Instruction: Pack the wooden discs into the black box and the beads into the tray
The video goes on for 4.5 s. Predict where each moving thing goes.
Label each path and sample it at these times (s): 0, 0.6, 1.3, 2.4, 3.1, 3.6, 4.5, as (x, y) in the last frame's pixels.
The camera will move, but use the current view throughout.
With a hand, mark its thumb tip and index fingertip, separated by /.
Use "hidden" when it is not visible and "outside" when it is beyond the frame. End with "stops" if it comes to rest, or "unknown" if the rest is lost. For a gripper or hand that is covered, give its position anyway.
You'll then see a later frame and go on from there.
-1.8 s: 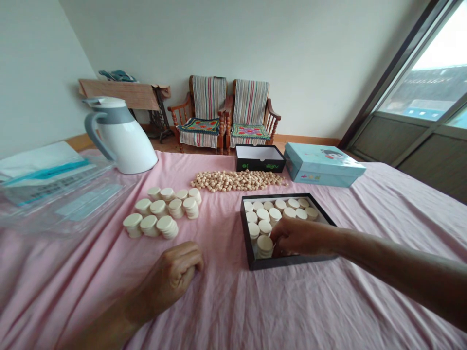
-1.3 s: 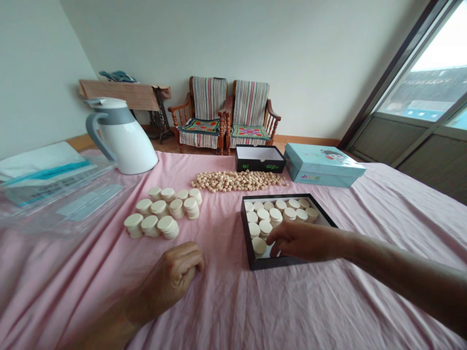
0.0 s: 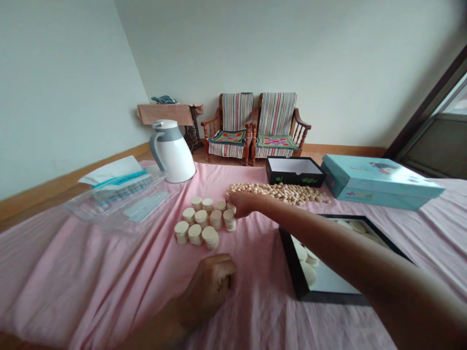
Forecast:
stack of wooden discs: (231, 207) (231, 208) hidden (352, 268) (344, 270) (346, 271) (323, 271)

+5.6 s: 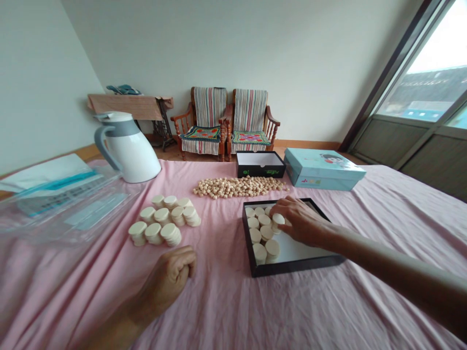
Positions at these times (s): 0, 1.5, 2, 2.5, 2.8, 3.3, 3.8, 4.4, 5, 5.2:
stack of wooden discs: (191, 216) (190, 217) (190, 219) (223, 209) (301, 230) (295, 237) (292, 242) (287, 248) (280, 237) (278, 235)
left hand: (183, 265)/(187, 279) (180, 275)/(180, 284) (181, 273)/(181, 284) (176, 275)/(179, 283) (180, 266)/(183, 277) stops
right hand: (277, 226)/(269, 220) (182, 227)/(190, 216) (193, 229)/(194, 219) (227, 218)/(229, 218) (306, 238)/(297, 232) (302, 250)/(292, 242) unknown

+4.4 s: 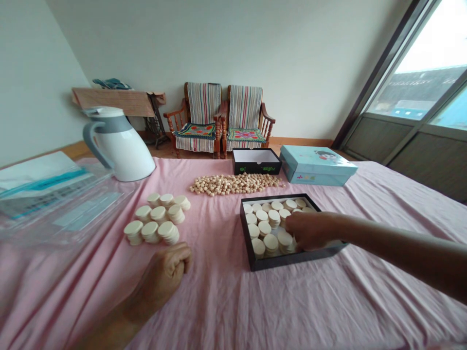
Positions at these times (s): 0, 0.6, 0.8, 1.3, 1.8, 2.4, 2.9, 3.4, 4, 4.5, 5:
stack of wooden discs: (285, 242) (278, 232) (277, 230) (242, 224) stops
stack of wooden discs: (182, 202) (182, 202) (182, 202) (182, 202) (182, 202) (182, 202) (179, 205) (207, 192) (284, 214) (266, 223) (261, 230)
shallow black box with white interior: (288, 229) (288, 229) (288, 229) (288, 229) (288, 229) (288, 229) (288, 229) (288, 229) (289, 230) (256, 223) (256, 224)
left hand: (178, 263)/(182, 274) (179, 261)/(182, 275) (179, 261)/(182, 274) (179, 261)/(182, 274) (179, 269)/(183, 279) (167, 272)/(169, 283) (176, 267)/(190, 269) (238, 223)/(237, 216) (241, 213)/(246, 208) (213, 200)/(214, 188) (222, 257)/(216, 248)
right hand: (302, 249)/(295, 246) (284, 246)/(281, 248) (289, 241)/(283, 245) (294, 245)/(281, 255) (259, 244)/(253, 253) (200, 211)/(192, 207) (182, 216)/(180, 207) (209, 203)/(209, 196) (293, 223)/(284, 220) (275, 235)/(266, 227) (271, 241)/(261, 237)

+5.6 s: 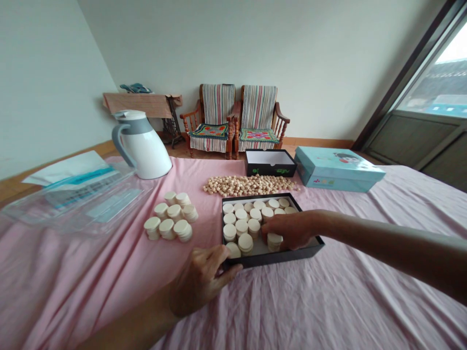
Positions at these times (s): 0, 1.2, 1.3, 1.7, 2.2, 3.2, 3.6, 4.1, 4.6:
stack of wooden discs: (274, 241) (255, 242) stops
stack of wooden discs: (183, 199) (183, 199) (183, 199) (183, 199) (183, 199) (194, 199) (197, 199) (195, 197) (214, 188)
left hand: (238, 266)/(229, 263) (235, 266)/(229, 260) (235, 266)/(230, 257) (202, 226)/(208, 222) (179, 205)/(193, 194) (189, 201)/(198, 200) (192, 203)/(197, 203) (192, 203)/(192, 202) (216, 198)/(210, 193)
right hand: (287, 249)/(266, 246) (278, 244)/(267, 252) (277, 240)/(268, 248) (313, 191)/(309, 192) (307, 200)/(304, 199) (301, 205)/(297, 204) (300, 205)/(296, 205) (299, 206)/(295, 207) (305, 194)/(301, 193)

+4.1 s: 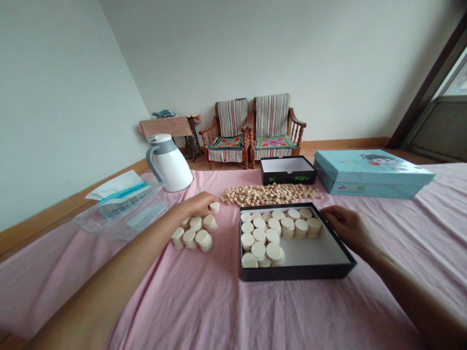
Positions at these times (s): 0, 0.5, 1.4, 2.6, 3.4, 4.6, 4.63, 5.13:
stack of wooden discs: (214, 207) (231, 198) (304, 235) (297, 251) (293, 250) (286, 240) stops
left hand: (211, 213)/(212, 212) (233, 208)/(228, 203) (301, 247)/(300, 236) (236, 244)/(240, 239) (239, 251)/(244, 247) stops
right hand: (323, 215)/(318, 216) (327, 202)/(323, 201) (294, 227)/(303, 244) (298, 248)/(305, 256) (293, 245)/(303, 257) (294, 238)/(281, 239) (292, 239)/(278, 239) (279, 259)/(267, 246)

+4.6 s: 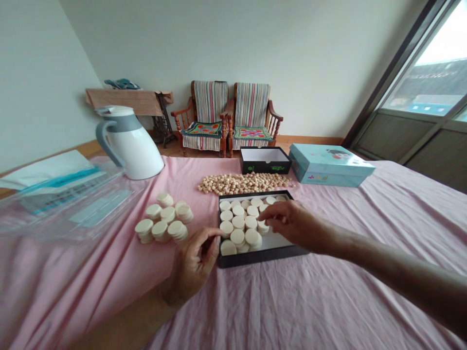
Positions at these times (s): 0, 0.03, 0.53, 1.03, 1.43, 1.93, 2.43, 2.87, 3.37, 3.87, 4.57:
left hand: (217, 240)/(224, 236) (217, 240)/(224, 236) (217, 241)/(224, 236) (215, 241)/(219, 235) (216, 241)/(220, 236) (216, 239)/(220, 235) (214, 239)/(219, 235) (213, 236)/(218, 233) (206, 234)/(209, 226) (139, 231)/(148, 221) (146, 235)/(155, 226)
right hand: (271, 224)/(259, 226) (270, 225)/(256, 226) (257, 244)/(245, 233) (234, 241)/(254, 257) (232, 242)/(251, 263) (231, 242)/(251, 262) (245, 210)/(252, 238) (273, 192)/(267, 214) (307, 189)/(295, 202) unknown

